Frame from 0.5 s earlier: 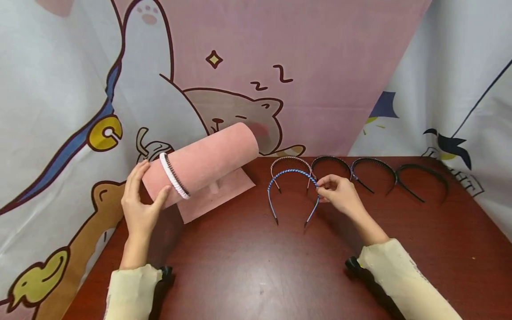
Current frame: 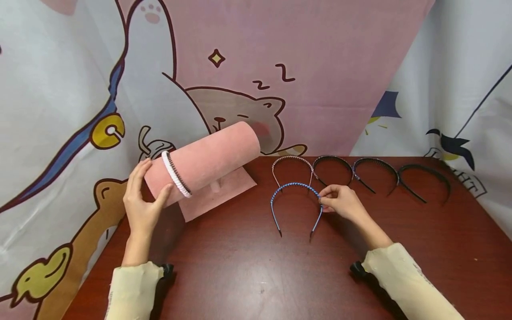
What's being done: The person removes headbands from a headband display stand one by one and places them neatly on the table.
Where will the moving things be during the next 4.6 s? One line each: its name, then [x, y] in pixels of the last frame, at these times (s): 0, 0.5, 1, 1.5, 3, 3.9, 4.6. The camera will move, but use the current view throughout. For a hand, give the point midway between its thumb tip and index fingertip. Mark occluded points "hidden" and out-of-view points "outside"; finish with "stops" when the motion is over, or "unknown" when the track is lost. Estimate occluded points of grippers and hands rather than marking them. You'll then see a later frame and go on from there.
right hand: [326, 198] [325, 205] [325, 204] [324, 201] [302, 178] [238, 172] [182, 183]

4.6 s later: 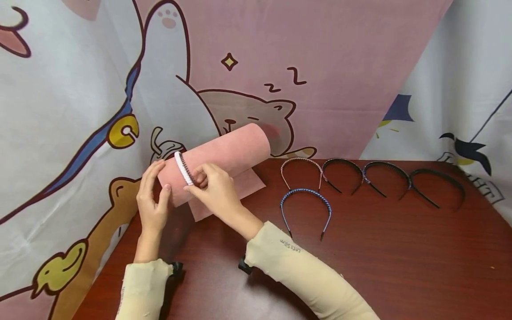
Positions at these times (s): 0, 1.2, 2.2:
white headband: [184, 172] [222, 155] hidden
right hand: [194, 183] [243, 175] unknown

